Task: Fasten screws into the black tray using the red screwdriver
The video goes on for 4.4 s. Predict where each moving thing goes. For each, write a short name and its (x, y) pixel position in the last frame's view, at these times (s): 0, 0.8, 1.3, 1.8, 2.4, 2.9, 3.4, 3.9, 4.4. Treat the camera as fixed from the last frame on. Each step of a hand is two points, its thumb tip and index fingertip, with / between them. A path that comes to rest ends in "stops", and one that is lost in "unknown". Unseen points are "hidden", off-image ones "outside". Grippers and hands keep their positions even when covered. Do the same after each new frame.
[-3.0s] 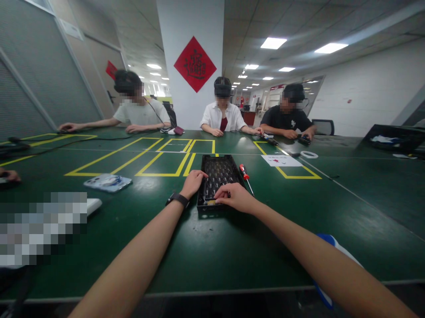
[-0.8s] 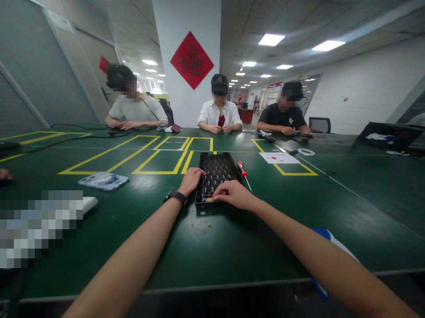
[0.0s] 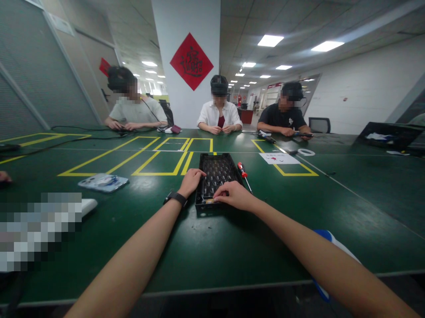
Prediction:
right hand: (215, 200)/(215, 199) (215, 200)/(215, 199) (215, 200)/(215, 199) (219, 183)/(218, 183) (218, 180)/(218, 181) (207, 195)/(207, 193) (207, 198)/(206, 198) stops

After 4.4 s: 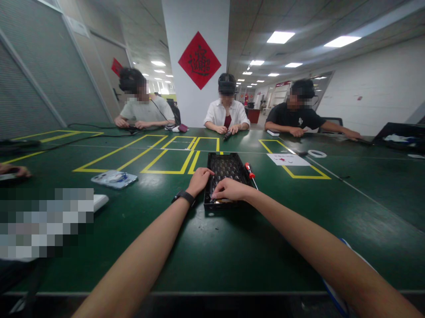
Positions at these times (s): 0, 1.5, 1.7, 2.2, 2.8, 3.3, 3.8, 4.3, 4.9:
red and black screwdriver: (251, 173) (245, 157) (245, 157) (244, 157) (242, 156) (241, 157) (243, 157) (240, 156) (239, 157)
left hand: (208, 172)/(214, 175) (226, 189)/(225, 186) (225, 186)/(225, 189) (228, 190)/(228, 191) (228, 191)/(225, 187) stops
right hand: (214, 198)/(213, 200) (240, 163)/(235, 164) (241, 164)/(232, 164) (238, 166)/(232, 162) (237, 167)/(231, 164) stops

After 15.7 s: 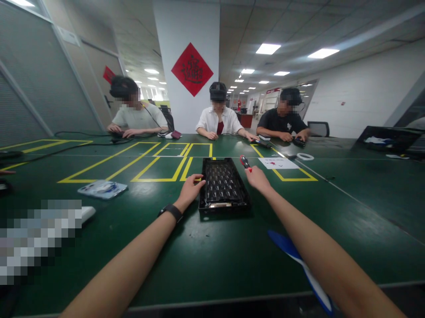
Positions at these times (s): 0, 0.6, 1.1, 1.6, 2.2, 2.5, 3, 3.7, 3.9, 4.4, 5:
red and black screwdriver: (246, 165) (246, 179) stops
right hand: (246, 169)/(248, 173) (226, 182)/(224, 180) (221, 190)/(220, 190) (224, 198)/(223, 199) (224, 198)/(224, 200) (225, 195)/(222, 196) (226, 202)/(222, 199) stops

